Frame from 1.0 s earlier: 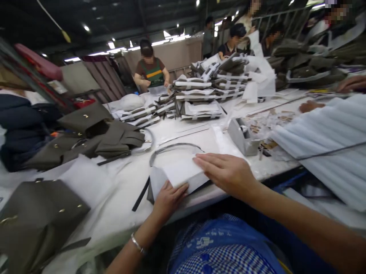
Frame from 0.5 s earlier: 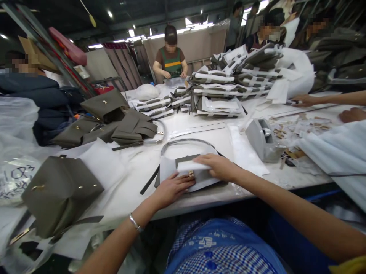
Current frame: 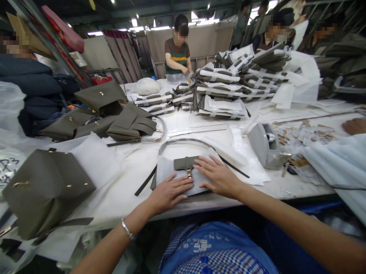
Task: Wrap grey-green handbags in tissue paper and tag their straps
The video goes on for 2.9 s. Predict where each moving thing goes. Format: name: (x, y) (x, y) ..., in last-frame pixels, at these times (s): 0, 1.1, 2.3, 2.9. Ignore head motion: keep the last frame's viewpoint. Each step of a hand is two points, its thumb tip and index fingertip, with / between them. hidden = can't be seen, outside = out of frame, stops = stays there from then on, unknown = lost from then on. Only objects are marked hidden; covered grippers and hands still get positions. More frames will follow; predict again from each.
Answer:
white tissue paper sheet: (183, 177) (188, 179) (198, 175) (195, 176)
white foam strip: (228, 151) (228, 151) (240, 154) (206, 150)
left hand: (186, 199)/(194, 186) (179, 175)/(182, 167) (181, 185)/(192, 176) (180, 186)/(191, 177)
right hand: (201, 182)/(196, 165) (204, 189)/(197, 173) (219, 156)/(215, 150) (217, 159)/(210, 144)

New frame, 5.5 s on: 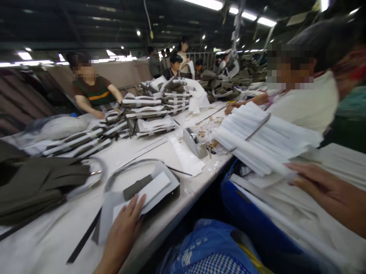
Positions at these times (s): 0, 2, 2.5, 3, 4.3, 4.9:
white tissue paper sheet: (134, 207) hidden (139, 207) (124, 210) (117, 214) (133, 211)
white foam strip: (143, 196) hidden (146, 193) (134, 197) (126, 197) (145, 195)
white foam strip: (260, 155) hidden hidden (159, 185) (151, 186) hidden

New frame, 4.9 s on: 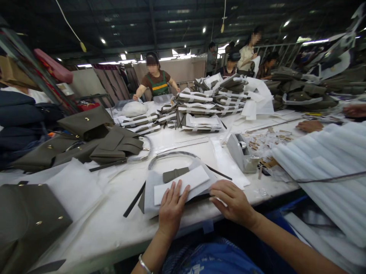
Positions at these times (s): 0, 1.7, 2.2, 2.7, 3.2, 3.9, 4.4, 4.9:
white tissue paper sheet: (169, 194) (174, 189) (175, 193) stops
left hand: (180, 199)/(188, 186) (193, 200)/(195, 187) (194, 204)/(195, 186) (195, 204)/(196, 186) (192, 202)/(194, 185) (195, 201)/(198, 187) (195, 202)/(201, 189) (191, 202)/(199, 187)
right hand: (212, 200)/(206, 194) (186, 167)/(186, 161) (186, 157)/(186, 157) (190, 155)/(188, 156) (204, 192)/(193, 190) (191, 174)/(185, 170) (198, 180)/(193, 177) (210, 196)/(203, 196)

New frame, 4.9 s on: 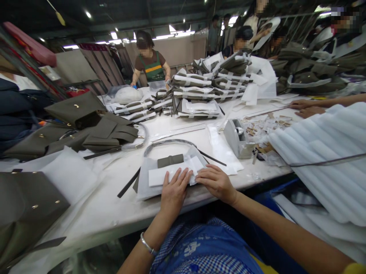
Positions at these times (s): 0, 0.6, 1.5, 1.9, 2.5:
left hand: (184, 186)/(192, 171) (194, 182)/(194, 171) (189, 181)/(193, 171) stops
right hand: (202, 180)/(195, 180) (203, 184)/(196, 182) (200, 190)/(196, 188) (201, 190)/(194, 187) (199, 189)/(196, 191)

